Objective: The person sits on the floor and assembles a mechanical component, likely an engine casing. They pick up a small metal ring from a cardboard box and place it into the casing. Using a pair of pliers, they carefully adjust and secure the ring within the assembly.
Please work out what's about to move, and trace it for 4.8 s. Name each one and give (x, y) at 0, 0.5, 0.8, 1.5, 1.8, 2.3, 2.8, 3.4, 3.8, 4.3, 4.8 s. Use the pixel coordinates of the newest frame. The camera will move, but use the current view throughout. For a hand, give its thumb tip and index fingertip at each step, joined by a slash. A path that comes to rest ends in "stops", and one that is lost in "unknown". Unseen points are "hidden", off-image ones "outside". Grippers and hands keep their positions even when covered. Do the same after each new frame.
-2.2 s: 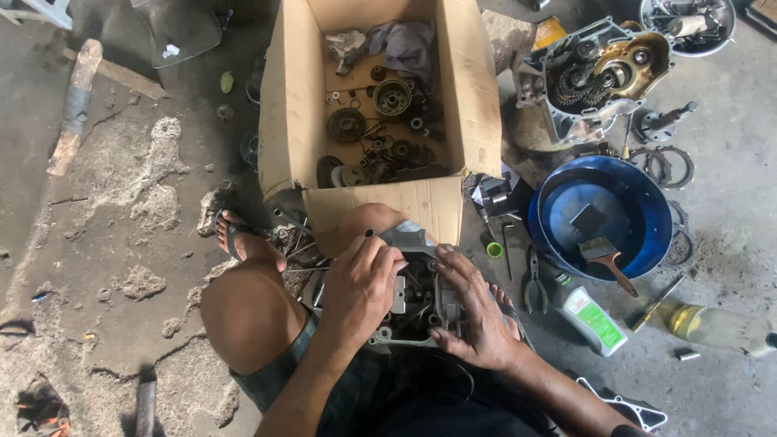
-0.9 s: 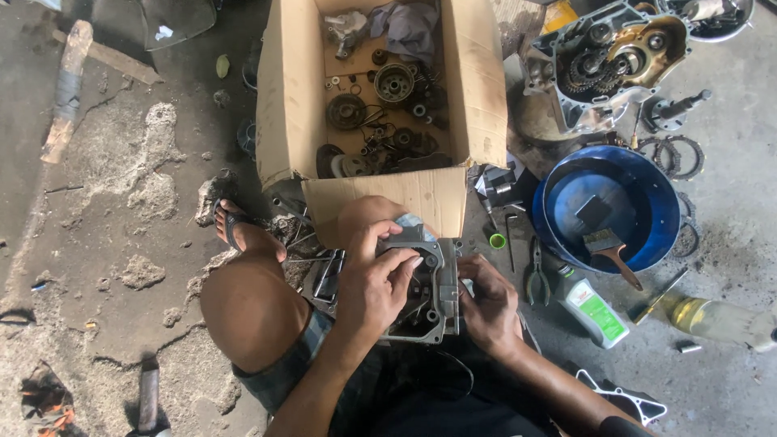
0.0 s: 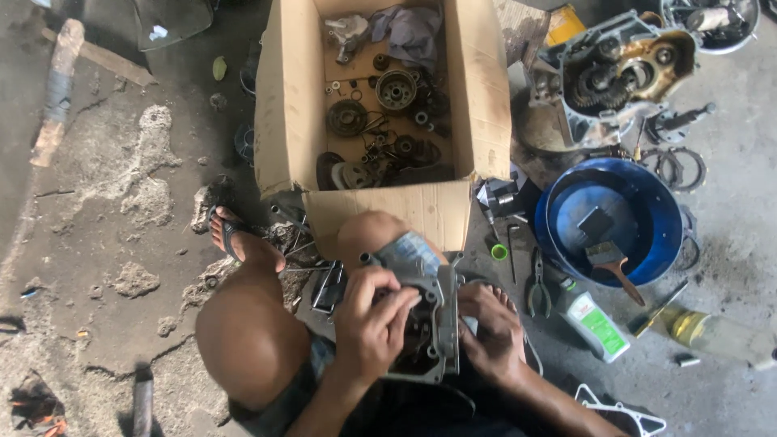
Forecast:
silver engine cylinder head casing: (415, 325) (397, 299) (396, 304) (458, 393) (447, 371) (451, 366) (436, 336) (457, 362) (439, 343) (455, 369) (440, 362)
small metal retainer plate with holes: hidden hidden hidden hidden hidden hidden hidden hidden (389, 138) (404, 141) (432, 143)
left hand: (413, 297)/(414, 290) (425, 309)/(408, 303) (358, 273)/(344, 260) (277, 279)/(240, 251) (270, 286)/(237, 234) (242, 230)/(241, 240) (240, 213)/(241, 227) (243, 232)/(243, 243) (240, 219)/(240, 235) (243, 235)/(244, 247) (244, 224)/(243, 237)
right hand: (445, 320)/(449, 316) (466, 238)/(460, 225) (415, 164)/(417, 165) (442, 178)/(444, 183) (439, 171)/(441, 176) (389, 180)/(381, 172) (392, 180)/(389, 175) (383, 169)/(385, 167) (380, 140)/(372, 145) (389, 155)/(383, 152) (423, 148)/(414, 154)

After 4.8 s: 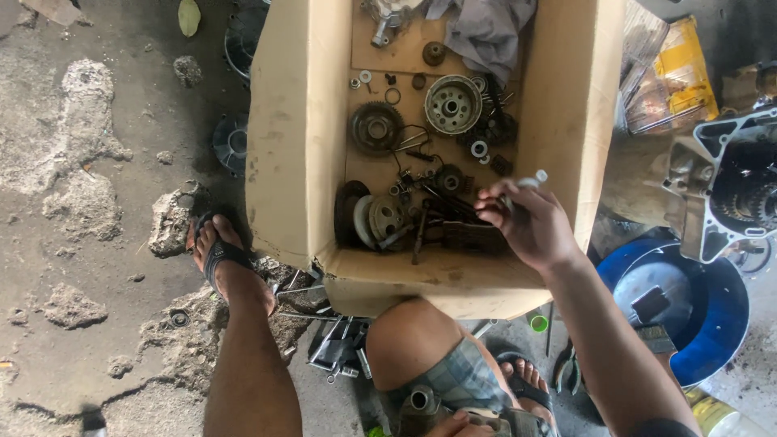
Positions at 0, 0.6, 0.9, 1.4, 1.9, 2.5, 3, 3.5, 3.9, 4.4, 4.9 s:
silver engine cylinder head casing: (461, 421) (461, 425) (460, 424) (458, 416) (460, 411) (448, 393) outside outside outside outside outside
left hand: (221, 212)/(217, 216) (221, 215)/(216, 219) (247, 260)/(215, 211) (227, 213)/(214, 215) (222, 200)/(213, 205) (189, 220)/(179, 224) outside outside outside outside outside
right hand: (512, 182)/(499, 191) (404, 177)/(415, 177) (394, 190)/(405, 187) (436, 138)/(449, 141) (460, 121)/(471, 131) (576, 301)/(547, 320) outside outside outside outside outside

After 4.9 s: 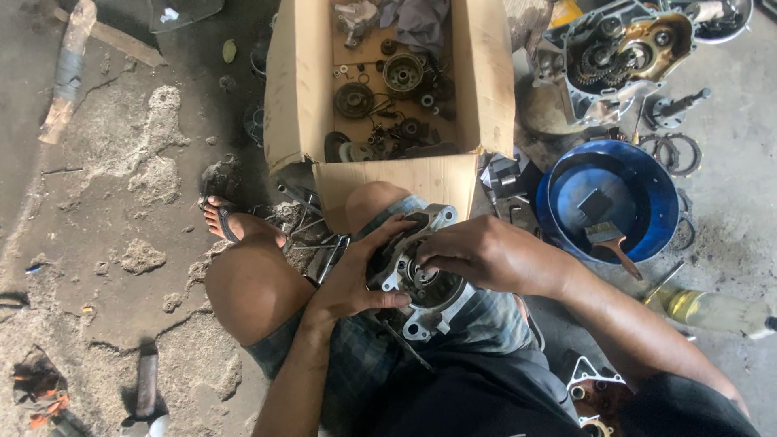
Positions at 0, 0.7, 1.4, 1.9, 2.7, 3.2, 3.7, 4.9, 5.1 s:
left hand: (415, 308)/(418, 227) (414, 301)/(416, 218) (418, 315)/(415, 227) (414, 306)/(414, 224) (424, 314)/(416, 225) (428, 301)/(415, 215) (420, 298)/(414, 217) stops
right hand: (430, 266)/(423, 261) (421, 265)/(411, 263) (440, 300)/(452, 253) (446, 293)/(446, 252) (440, 290)/(444, 258) (421, 275)/(416, 278) (407, 293)/(414, 277) (406, 275)/(401, 261) (445, 270)/(439, 263)

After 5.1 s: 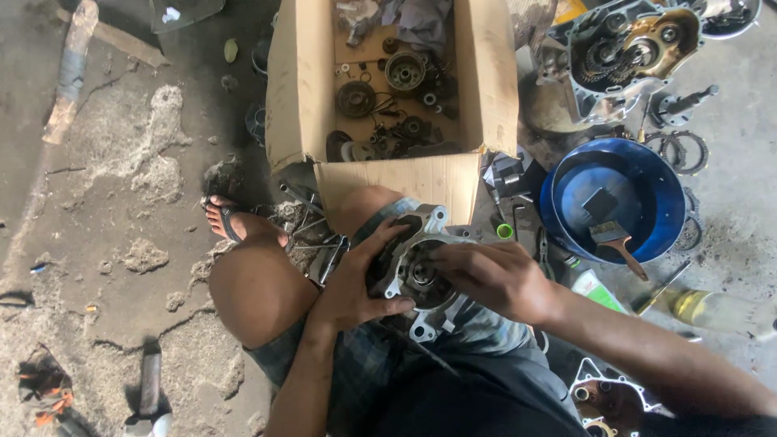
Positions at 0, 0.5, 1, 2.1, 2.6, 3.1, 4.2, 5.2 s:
right hand: (444, 271)/(439, 265) (452, 267)/(432, 256) (449, 272)/(440, 276) (416, 270)/(420, 261) (423, 268)/(423, 259) (481, 240)/(482, 237) (422, 257)/(418, 255) (404, 287)/(410, 274)

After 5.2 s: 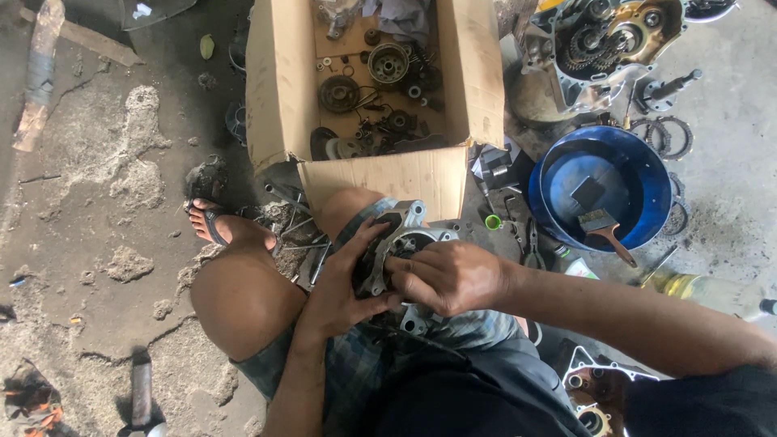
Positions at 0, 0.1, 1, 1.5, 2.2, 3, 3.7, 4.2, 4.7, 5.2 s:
silver engine cylinder head casing: (404, 267) (405, 265) (394, 267) (390, 267) (395, 272) (388, 267) stops
left hand: (409, 304)/(390, 219) (409, 300)/(391, 220) (373, 300)/(371, 229) (370, 304)/(367, 229) (392, 315)/(384, 230) (390, 304)/(380, 221) stops
right hand: (395, 289)/(401, 275) (397, 287)/(401, 273) (513, 229)/(508, 218) (515, 234)/(520, 226) (409, 295)/(407, 291) (415, 253)/(414, 232) (388, 255)/(377, 248) (382, 261)/(381, 265) (394, 260)/(392, 256) (404, 260)/(407, 255)

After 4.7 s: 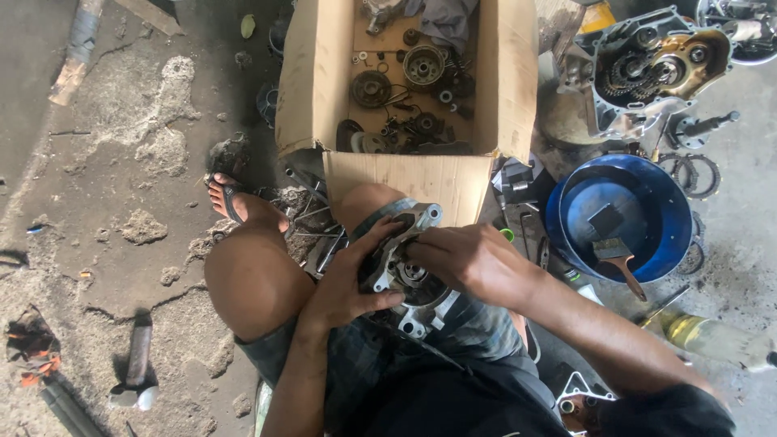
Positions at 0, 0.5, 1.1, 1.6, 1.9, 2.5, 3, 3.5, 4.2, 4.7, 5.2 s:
left hand: (408, 304)/(403, 220) (411, 306)/(404, 223) (411, 308)/(404, 224) (412, 310)/(405, 227) (411, 307)/(402, 223) (405, 300)/(398, 223) (398, 286)/(398, 240) (401, 285)/(411, 241) (406, 295)/(418, 242) (403, 283)/(413, 236) (404, 289)/(417, 239)
right hand: (418, 260)/(415, 257) (429, 262)/(431, 258) (430, 260)/(427, 251) (425, 260)/(431, 261) (411, 261)/(425, 263) (427, 252)/(425, 245) (420, 264)/(416, 252) (429, 275)/(424, 266) (440, 268)/(422, 265) (434, 292)/(424, 259) (429, 284)/(420, 267)

